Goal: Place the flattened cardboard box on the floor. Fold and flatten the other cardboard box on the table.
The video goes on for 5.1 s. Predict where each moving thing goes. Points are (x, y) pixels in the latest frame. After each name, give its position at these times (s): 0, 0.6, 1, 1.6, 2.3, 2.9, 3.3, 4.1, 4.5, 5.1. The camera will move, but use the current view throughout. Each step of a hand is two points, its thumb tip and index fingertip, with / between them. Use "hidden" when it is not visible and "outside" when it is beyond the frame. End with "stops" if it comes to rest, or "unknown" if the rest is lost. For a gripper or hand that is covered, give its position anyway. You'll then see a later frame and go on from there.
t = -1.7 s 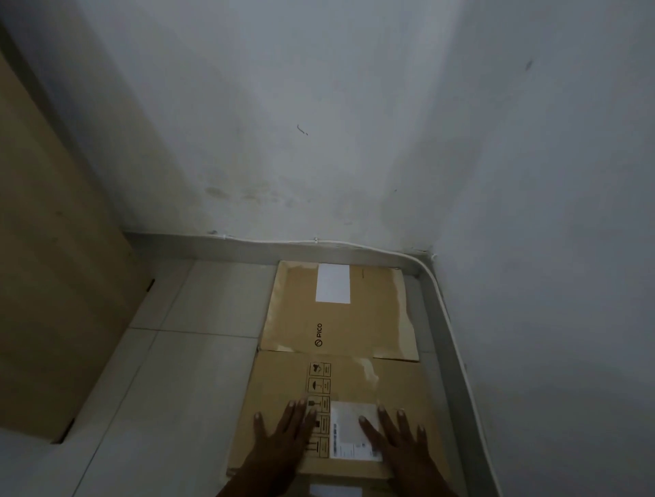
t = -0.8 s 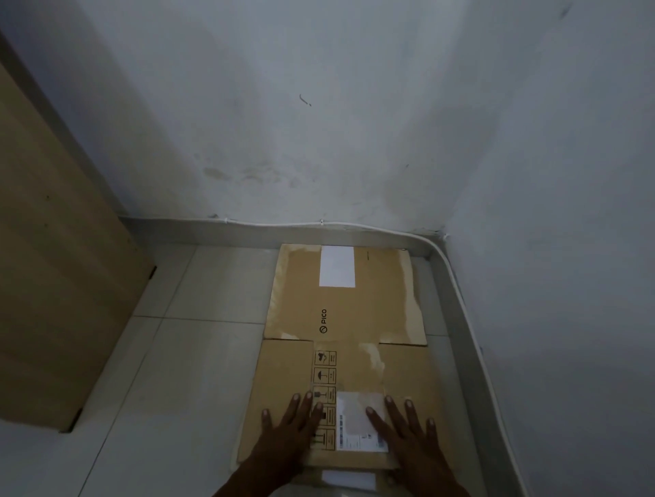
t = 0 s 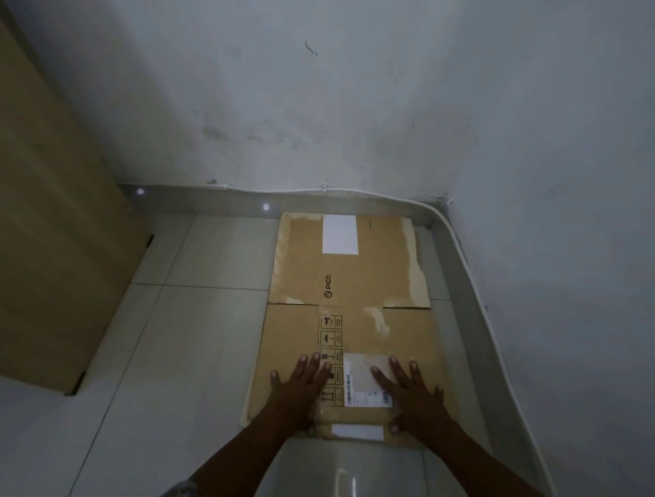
flattened cardboard box with white shipping labels: (348, 313) (326, 256) (326, 256) hidden hidden hidden hidden hidden hidden hidden

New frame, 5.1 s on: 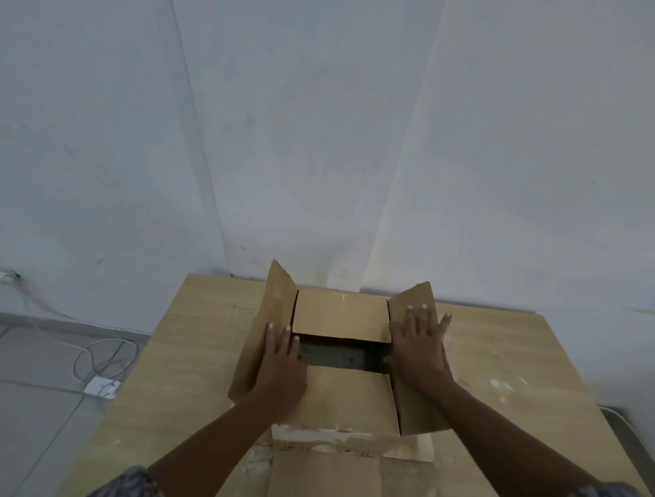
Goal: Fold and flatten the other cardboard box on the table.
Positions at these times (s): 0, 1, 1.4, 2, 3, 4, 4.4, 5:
cardboard box with battery warning mark and torn patches: (343, 369) (342, 382) (341, 393) (338, 397) (323, 338) (366, 412) (366, 410) (367, 384)
left hand: (306, 372)/(298, 349) (304, 384)/(271, 327) (328, 352)/(307, 303) (325, 305)/(343, 314) (300, 287)/(303, 271) (347, 413)/(349, 371) (362, 366)/(348, 341) (364, 366)/(350, 314)
right hand: (386, 355)/(397, 322) (385, 301)/(391, 304) (350, 327)/(356, 333) (334, 347)/(341, 309) (385, 273)/(385, 231) (385, 400)/(398, 373) (374, 378)/(389, 368) (393, 322)/(412, 311)

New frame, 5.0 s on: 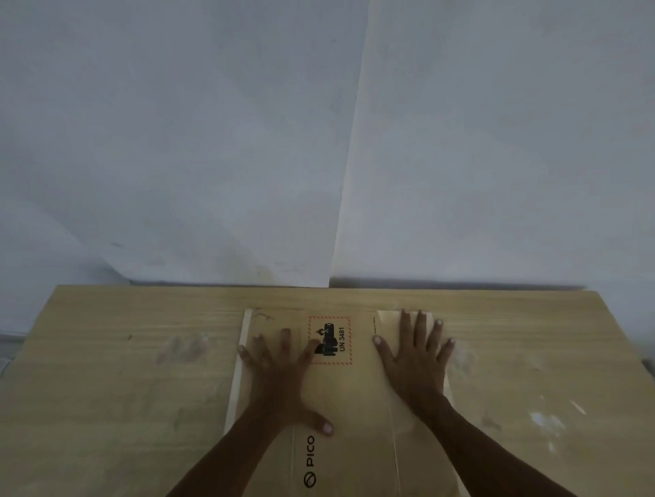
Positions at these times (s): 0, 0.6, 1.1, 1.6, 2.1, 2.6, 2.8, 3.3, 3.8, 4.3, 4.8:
cardboard box with battery warning mark and torn patches: (346, 430) (340, 426) (348, 472) outside outside outside outside outside outside outside outside
left hand: (334, 428)/(311, 333) (318, 364)/(293, 328) (318, 368)/(301, 331) outside/(307, 468) outside outside outside outside outside outside outside
right hand: (380, 338)/(410, 313) (357, 357)/(369, 330) (336, 450)/(348, 406) (342, 473)/(354, 425) outside outside outside outside outside outside outside

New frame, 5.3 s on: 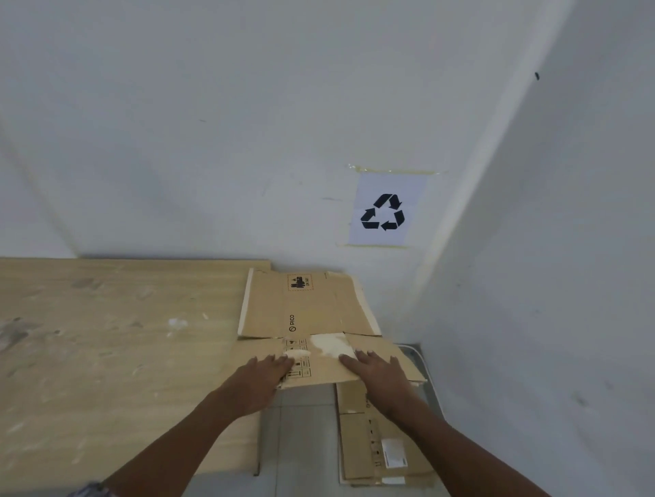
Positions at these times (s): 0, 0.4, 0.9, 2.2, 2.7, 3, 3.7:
cardboard box with battery warning mark and torn patches: (312, 333) (412, 404) (446, 436) (390, 417) (386, 416) stops
left hand: (274, 376)/(293, 350) (371, 434)/(384, 407) (409, 475)/(421, 441) (373, 450)/(380, 433) (377, 476)/(378, 443) stops
right hand: (371, 379)/(344, 350) (470, 431)/(439, 401) (497, 473)/(475, 441) (421, 450)/(407, 432) (409, 473)/(402, 445) (407, 475)/(401, 445) (404, 478)/(400, 447)

